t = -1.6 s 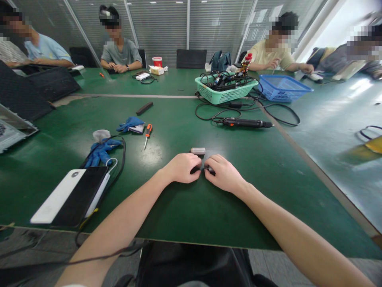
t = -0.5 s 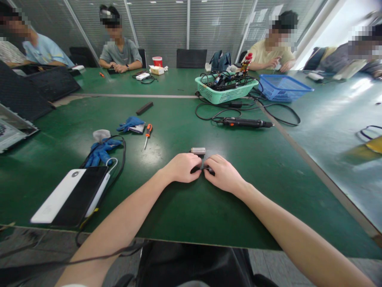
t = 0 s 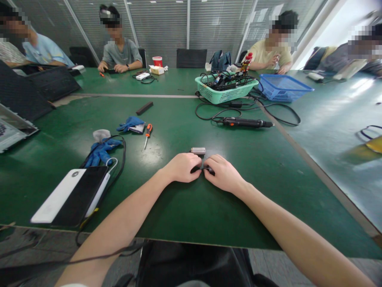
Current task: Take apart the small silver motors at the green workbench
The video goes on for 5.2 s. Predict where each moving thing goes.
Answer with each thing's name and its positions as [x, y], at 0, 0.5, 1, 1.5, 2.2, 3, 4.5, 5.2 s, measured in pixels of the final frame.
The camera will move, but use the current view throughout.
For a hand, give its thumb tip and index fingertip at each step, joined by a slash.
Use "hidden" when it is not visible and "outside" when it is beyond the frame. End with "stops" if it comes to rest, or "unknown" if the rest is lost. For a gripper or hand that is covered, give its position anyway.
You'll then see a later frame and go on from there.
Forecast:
small silver cylindrical motor: [209, 169] [209, 169] [209, 169] [209, 169] [208, 169] [207, 169] [213, 167] [289, 151]
right hand: [207, 170]/[207, 172] [207, 170]/[207, 171] [207, 170]/[207, 171] [206, 170]/[206, 172] [206, 170]/[206, 172] [205, 170]/[204, 171] [212, 168]/[211, 169] [282, 151]/[285, 150]

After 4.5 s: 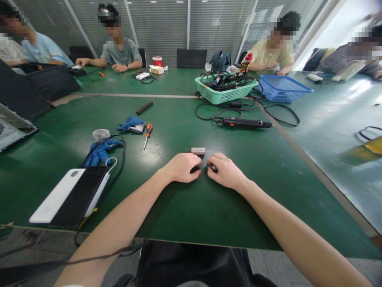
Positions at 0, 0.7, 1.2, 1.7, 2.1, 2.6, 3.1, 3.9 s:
small silver cylindrical motor: [213, 167] [288, 151] [286, 149] [294, 161] stops
small silver cylindrical motor: [198, 151] [198, 151] [198, 151] [195, 153] [200, 161] stops
left hand: [199, 172]/[198, 170] [198, 172]/[196, 170] [197, 172]/[195, 170] [185, 156]/[186, 154] [192, 163]/[192, 162] stops
right hand: [211, 168]/[211, 169] [281, 152]/[284, 151] [276, 149]/[280, 148] [192, 157]/[189, 149] [197, 163]/[196, 160] stops

